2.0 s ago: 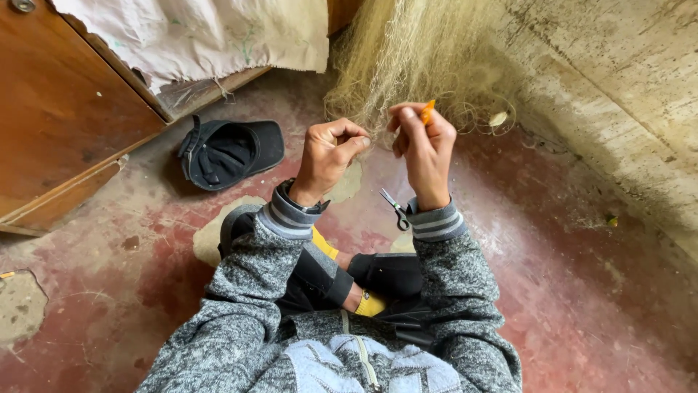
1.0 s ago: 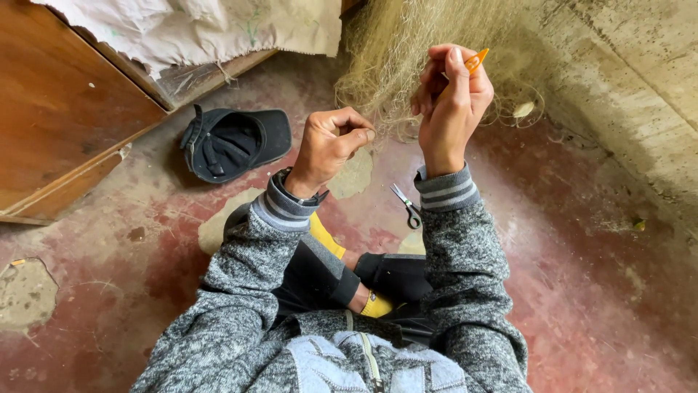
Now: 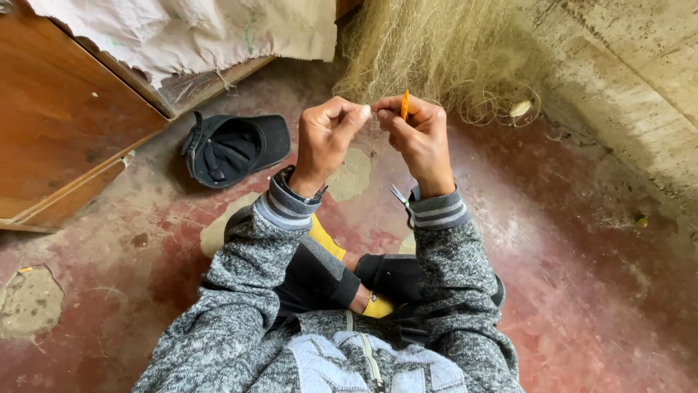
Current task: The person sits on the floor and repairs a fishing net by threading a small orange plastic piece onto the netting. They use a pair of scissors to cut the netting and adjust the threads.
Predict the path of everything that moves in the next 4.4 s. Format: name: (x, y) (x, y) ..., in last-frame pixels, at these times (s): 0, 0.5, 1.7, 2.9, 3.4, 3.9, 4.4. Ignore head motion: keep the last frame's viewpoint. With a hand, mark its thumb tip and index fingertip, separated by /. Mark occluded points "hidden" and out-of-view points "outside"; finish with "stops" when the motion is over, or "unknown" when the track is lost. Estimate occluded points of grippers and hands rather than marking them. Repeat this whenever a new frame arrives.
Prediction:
orange plastic netting needle: (405, 107) (412, 108) (405, 164) (411, 196) (410, 204) (436, 191) (408, 169)
pale yellow fishing net: (425, 52) (427, 52) (430, 62) (438, 75) (433, 79) (434, 78) (422, 97)
left hand: (365, 111)/(368, 118) (379, 121)/(377, 112) (364, 137)/(368, 143) (388, 165)/(384, 172) (384, 160)/(381, 173) (387, 130)/(390, 108) (341, 162)/(351, 167)
right hand: (380, 113)/(377, 109) (387, 112)/(383, 109) (384, 159)/(373, 150) (398, 194)/(382, 182) (394, 191)/(378, 186) (408, 186)/(396, 180) (378, 169)/(373, 153)

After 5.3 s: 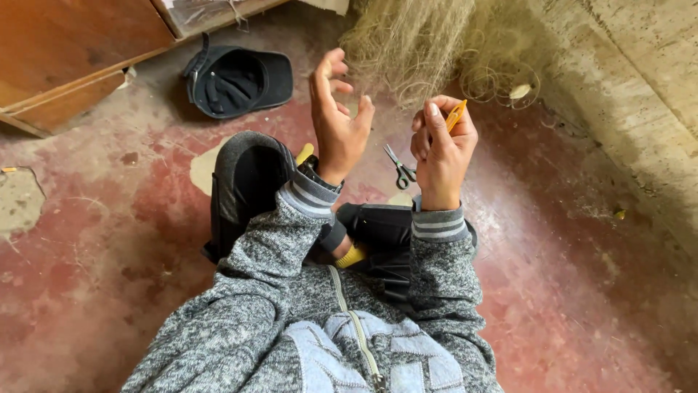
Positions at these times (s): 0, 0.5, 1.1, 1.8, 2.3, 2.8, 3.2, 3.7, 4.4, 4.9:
orange plastic netting needle: (454, 116) (441, 115) (400, 105) (395, 100) (372, 100) (364, 85) (352, 59) (347, 63) (341, 73) (326, 73)
pale yellow fishing net: (431, 44) (420, 53) (374, 20) (387, 12) (382, 4) (382, 6) (378, 5) (374, 3) (371, 2) (377, 7)
left hand: (362, 100)/(338, 56) (339, 91)/(349, 102) (331, 68)/(336, 76) (346, 81)/(352, 79) (325, 67)/(327, 78) (314, 66)/(322, 78) (312, 75)/(328, 77) (310, 76)/(323, 77) (307, 75)/(320, 77) (320, 95)/(327, 87)
right hand: (432, 105)/(428, 105) (421, 103)/(419, 102) (380, 91)/(384, 87) (409, 89)/(390, 79) (371, 100)/(371, 92) (370, 86)/(364, 81) (369, 61)/(353, 54) (359, 62)/(346, 57) (349, 70)/(342, 67) (333, 76)/(326, 60)

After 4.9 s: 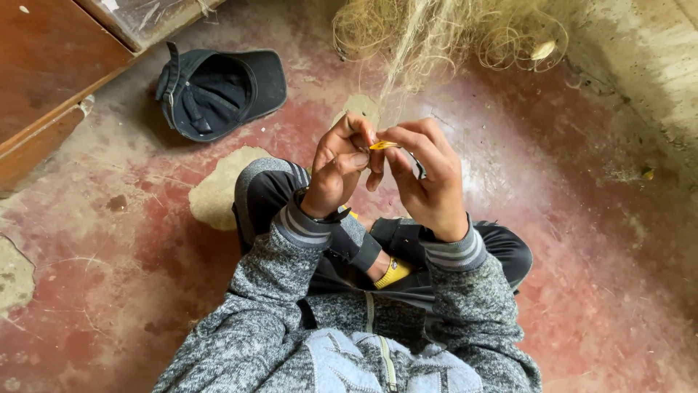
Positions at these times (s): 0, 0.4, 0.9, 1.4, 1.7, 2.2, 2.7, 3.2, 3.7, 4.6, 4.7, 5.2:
orange plastic netting needle: (383, 145) (391, 152) (446, 171) (394, 191) (432, 131) (400, 104) (395, 103) (386, 105) (392, 117) (513, 165) (498, 164) (410, 159)
pale yellow fishing net: (434, 35) (430, 32) (428, 35) (422, 36) (421, 39) (424, 38) (433, 38) (428, 38) (432, 34) (437, 42) stops
left hand: (366, 157)/(369, 141) (378, 159)/(371, 144) (384, 145)/(383, 129) (364, 123)/(365, 125) (353, 121)/(357, 126) (360, 120)/(363, 123) (357, 119)/(356, 121) (359, 121)/(358, 126) (368, 122)/(370, 120) (365, 125)/(370, 127) stops
right hand: (391, 148)/(381, 129) (395, 151)/(388, 145) (457, 172)/(465, 166) (391, 191)/(381, 189) (461, 139)/(433, 123) (414, 100)/(405, 98) (408, 100)/(397, 99) (401, 104)/(389, 103) (388, 114)/(389, 105) (517, 170)/(519, 162) (504, 166)/(500, 160) (395, 160)/(389, 149)

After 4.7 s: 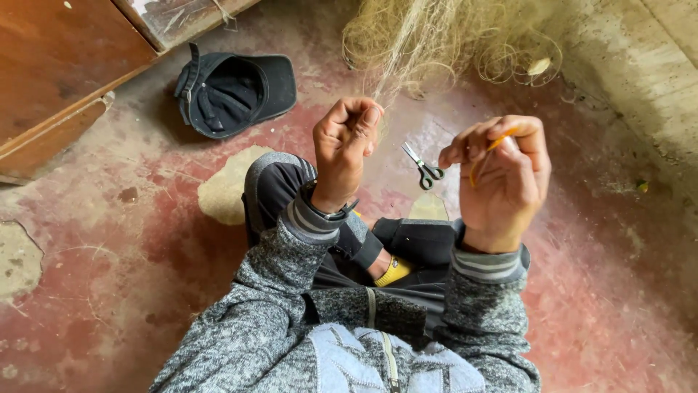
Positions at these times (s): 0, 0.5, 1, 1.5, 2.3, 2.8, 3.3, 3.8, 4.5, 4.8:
orange plastic netting needle: (493, 143) (413, 143) (429, 120) (427, 103) (429, 108) (441, 129) (386, 206) (420, 144) (400, 117) (398, 120)
pale yellow fishing net: (441, 37) (440, 40) (440, 42) (444, 39) (452, 44) (460, 46) (473, 50) (464, 49) stops
left hand: (374, 112)/(379, 115) (371, 114)/(381, 115) (366, 116)/(375, 117) (365, 117)/(372, 116) (364, 120)/(372, 123) (361, 118)/(369, 128) (406, 142)/(386, 122) (367, 119)/(369, 123) (362, 119)/(370, 124) (357, 120)/(365, 125)
right hand: (498, 144)/(495, 139) (400, 144)/(395, 134) (418, 116)/(410, 113) (419, 100)/(412, 98) (416, 103)/(411, 100) (425, 117)/(423, 114) (358, 211)/(356, 195) (442, 139)/(420, 140) (407, 114)/(391, 111) (403, 118)/(389, 115)

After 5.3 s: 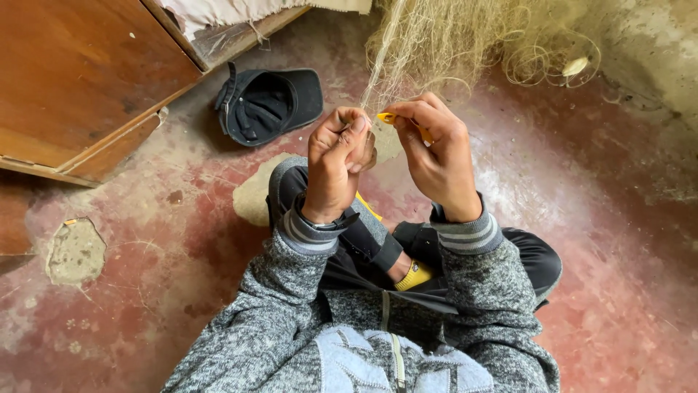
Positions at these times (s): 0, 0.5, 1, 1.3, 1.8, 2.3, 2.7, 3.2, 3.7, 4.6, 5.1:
orange plastic netting needle: (393, 118) (395, 123) (398, 125) (379, 124) (491, 140) (473, 134) (434, 139) (407, 167) (414, 165) hidden hidden
pale yellow fishing net: (458, 42) (460, 43) (460, 44) (461, 45) (461, 51) (460, 51) (459, 51) (466, 56) (465, 43) outside outside
left hand: (362, 121)/(369, 124) (363, 124)/(370, 126) (374, 128)/(379, 129) (380, 128)/(385, 127) (380, 125)/(393, 125) (390, 133)/(391, 127) (385, 133)/(388, 129) (398, 129)/(397, 134) (399, 123)/(398, 131) (355, 84)/(367, 89) (341, 77)/(355, 87)
right hand: (397, 117)/(382, 113) (400, 122)/(386, 119) (399, 120)/(401, 113) (381, 123)/(374, 116) (516, 141)/(511, 134) (483, 128)/(467, 118) (419, 135)/(407, 131) (400, 157)/(388, 159) (403, 151)/(389, 152) (471, 213)/(471, 203) (453, 167)/(460, 146)

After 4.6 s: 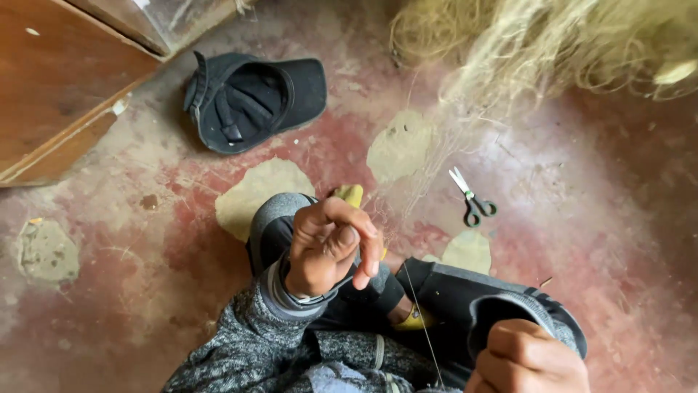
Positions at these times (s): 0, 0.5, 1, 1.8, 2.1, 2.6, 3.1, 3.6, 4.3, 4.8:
black-handled scissors: (470, 198) (467, 194) (481, 178) (434, 312) (417, 329) (420, 330) (419, 338) (493, 238) (489, 269) (489, 269)
pale yellow fishing net: (523, 49) (506, 69) (510, 78) (516, 176) (513, 193) (519, 198) (538, 192) (536, 141) (644, 261) (695, 251)
left hand: (351, 235)/(369, 235) (326, 241)/(350, 248) (319, 247)/(344, 249) (347, 317)/(368, 313) (348, 332)/(372, 325) (354, 338)/(377, 330) (354, 337)/(375, 334) (329, 214)/(346, 218) (372, 328)/(397, 337) (438, 332)/(455, 312)
right hand: (490, 357)/(493, 346) (476, 205)/(491, 179) (473, 210)/(486, 186) (408, 341)/(437, 323) (395, 364)/(421, 346) (400, 362)/(426, 349) (407, 363)/(422, 353) (478, 265)/(493, 242) (463, 258)/(396, 216) (624, 350)/(625, 323)

